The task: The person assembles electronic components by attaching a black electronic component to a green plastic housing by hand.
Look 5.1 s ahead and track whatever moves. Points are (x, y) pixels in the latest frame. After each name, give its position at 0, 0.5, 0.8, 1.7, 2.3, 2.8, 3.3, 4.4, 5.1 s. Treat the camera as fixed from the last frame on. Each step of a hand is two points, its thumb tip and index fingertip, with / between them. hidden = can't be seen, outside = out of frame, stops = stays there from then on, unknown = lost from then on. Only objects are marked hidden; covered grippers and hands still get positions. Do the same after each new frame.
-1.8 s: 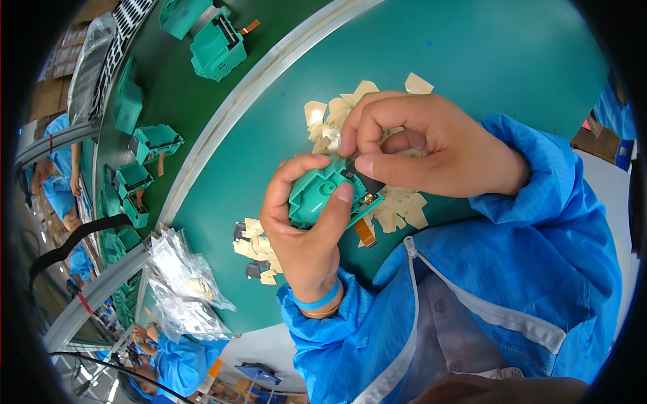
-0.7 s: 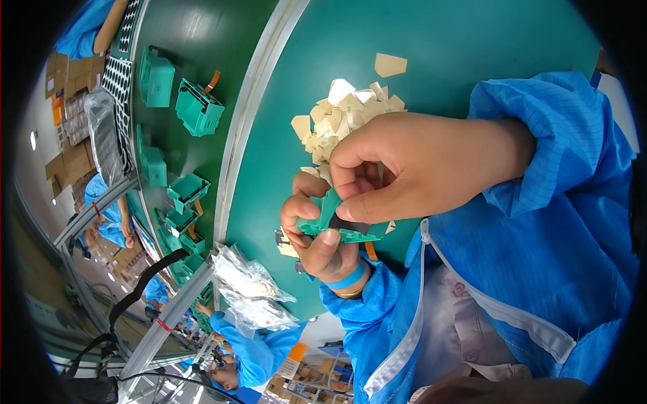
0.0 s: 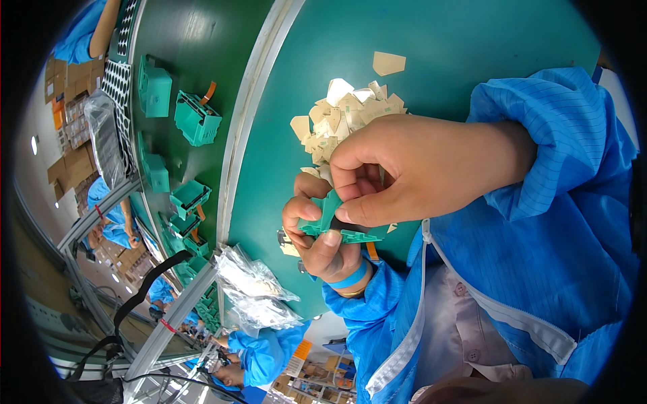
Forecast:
green plastic housing: (332, 220) (331, 218) (332, 219) (333, 223) (339, 218) (336, 219) (304, 285) (167, 183) (162, 173)
black flexible electronic component: (347, 223) (346, 221) (348, 221) (343, 224) (349, 218) (337, 223) (301, 280) hidden (144, 181)
left hand: (331, 234)/(312, 208) (332, 233)/(312, 206) (333, 234)/(314, 207) (325, 237)/(307, 211) (333, 233)/(314, 206) (317, 243)/(295, 218) (280, 310)/(253, 259) (278, 301)/(264, 299) (257, 333)/(252, 337)
right hand: (347, 221)/(371, 208) (348, 219)/(371, 205) (349, 220)/(370, 206) (349, 215)/(363, 205) (351, 209)/(369, 200) (347, 205)/(358, 180) (306, 304)/(294, 276) (142, 179)/(156, 183) (254, 339)/(260, 320)

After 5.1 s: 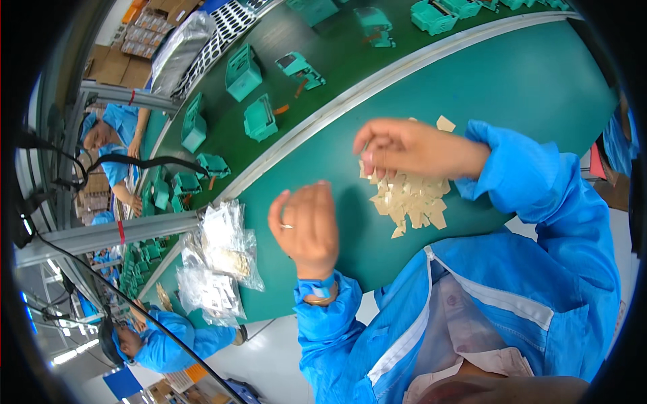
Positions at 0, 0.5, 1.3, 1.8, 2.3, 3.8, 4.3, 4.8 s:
black flexible electronic component: (354, 170) (417, 119) (398, 130) (405, 128) (391, 122) (399, 118) (410, 122) (395, 45)
left hand: (323, 192)/(325, 186) (416, 130)/(392, 107) (399, 136)/(397, 131) (405, 138)/(402, 132) (394, 137)/(389, 128) (399, 125)/(397, 116) (397, 133)/(407, 122) (386, 129)/(388, 113)
right hand: (366, 156)/(359, 162) (422, 114)/(409, 106) (411, 135)/(409, 122) (416, 120)/(417, 112) (407, 131)/(402, 124) (418, 116)/(421, 116) (423, 119)/(420, 114) (402, 47)/(398, 33)

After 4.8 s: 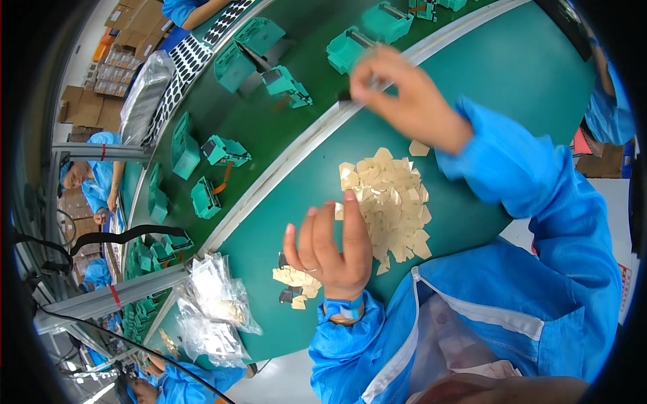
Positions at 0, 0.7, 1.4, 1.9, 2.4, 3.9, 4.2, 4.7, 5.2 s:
green plastic housing: (349, 50) (345, 223) (352, 214) (349, 217) (354, 214) (367, 199) (387, 184) (416, 166) (421, 164)
black flexible electronic component: (346, 97) (318, 148) (373, 203) (371, 209) (373, 207) (382, 199) (391, 199) (404, 192) (406, 192)
left hand: (347, 204)/(344, 195) (352, 235)/(299, 189) (362, 214)/(347, 192) (364, 217)/(350, 198) (365, 210)/(355, 195) (371, 206)/(359, 190) (380, 204)/(365, 190) (394, 194)/(381, 180) (397, 192)/(383, 178)
right hand: (355, 97)/(349, 79) (352, 193)/(332, 149) (373, 196)/(378, 196) (372, 202)/(377, 202) (373, 202)/(375, 199) (384, 192)/(392, 192) (393, 194)/(397, 194) (408, 190)/(415, 189) (410, 191)/(417, 186)

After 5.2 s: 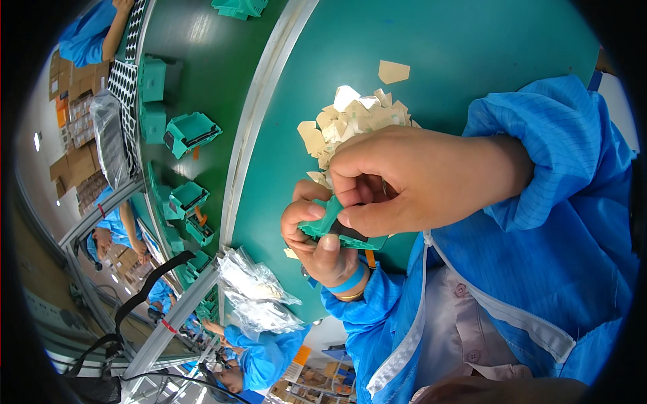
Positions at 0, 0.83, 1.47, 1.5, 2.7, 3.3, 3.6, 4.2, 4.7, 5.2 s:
green plastic housing: (336, 225) (336, 224) (334, 223) (334, 223) (339, 221) (312, 281) (278, 288) (182, 171) (189, 78) (189, 78)
black flexible electronic component: (348, 230) (345, 228) (342, 226) (342, 226) (347, 223) (294, 299) (262, 309) (158, 187) (144, 102) (144, 102)
black flexible electronic component: hidden hidden hidden hidden hidden hidden hidden (280, 269) (284, 281) (329, 214)
left hand: (331, 238)/(314, 205) (333, 236)/(316, 205) (325, 237)/(310, 205) (325, 237)/(310, 205) (329, 237)/(305, 207) (267, 305)/(276, 262) (271, 332)/(224, 275) (274, 302)/(261, 300) (268, 331)/(252, 328) (303, 303)/(255, 283)

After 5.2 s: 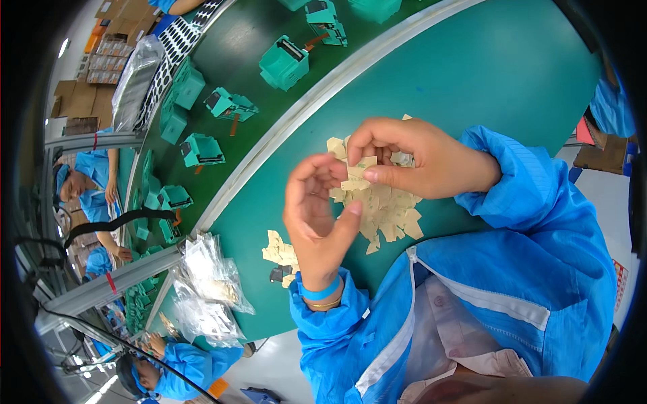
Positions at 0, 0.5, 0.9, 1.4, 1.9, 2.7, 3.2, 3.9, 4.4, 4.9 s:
black flexible electronic component: (358, 174) (347, 160) (357, 158) (329, 158) (349, 161) (344, 151) (345, 146) (352, 145) (322, 158) (341, 161)
left hand: (360, 188)/(333, 158) (352, 168)/(347, 160) (361, 167)/(356, 160) (334, 177)/(332, 165) (351, 175)/(340, 162) (344, 163)/(335, 155) (349, 157)/(343, 151) (355, 159)/(349, 152) (322, 175)/(314, 163) (335, 179)/(335, 178)
right hand: (368, 177)/(354, 161) (363, 161)/(358, 151) (375, 158)/(370, 150) (352, 159)/(351, 149) (359, 159)/(355, 149) (356, 156)/(354, 147) (364, 152)/(365, 145) (368, 149)/(371, 143) (374, 151)/(372, 148) (352, 154)/(353, 154)

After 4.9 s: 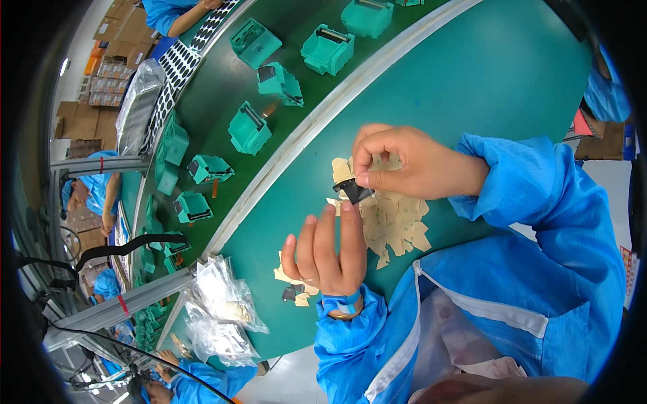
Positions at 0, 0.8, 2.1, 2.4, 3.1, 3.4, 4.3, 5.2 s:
green plastic housing: (328, 50) (340, 222) (343, 220) (344, 220) (344, 219) (347, 213) (386, 184) (386, 183)
black flexible electronic component: (352, 190) (292, 154) (357, 206) (359, 205) (360, 203) (366, 199) (391, 190) (389, 190)
left hand: (347, 206)/(348, 207) (324, 237)/(279, 203) (351, 211)/(339, 197) (351, 209)/(341, 195) (353, 210)/(341, 196) (358, 207)/(345, 192) (381, 194)/(368, 181) (381, 194)/(367, 179)
right hand: (362, 182)/(363, 182) (334, 199)/(309, 151) (359, 196)/(365, 197) (361, 198)/(368, 198) (363, 197)/(370, 197) (366, 191)/(373, 189) (397, 190)/(405, 183) (397, 189)/(405, 182)

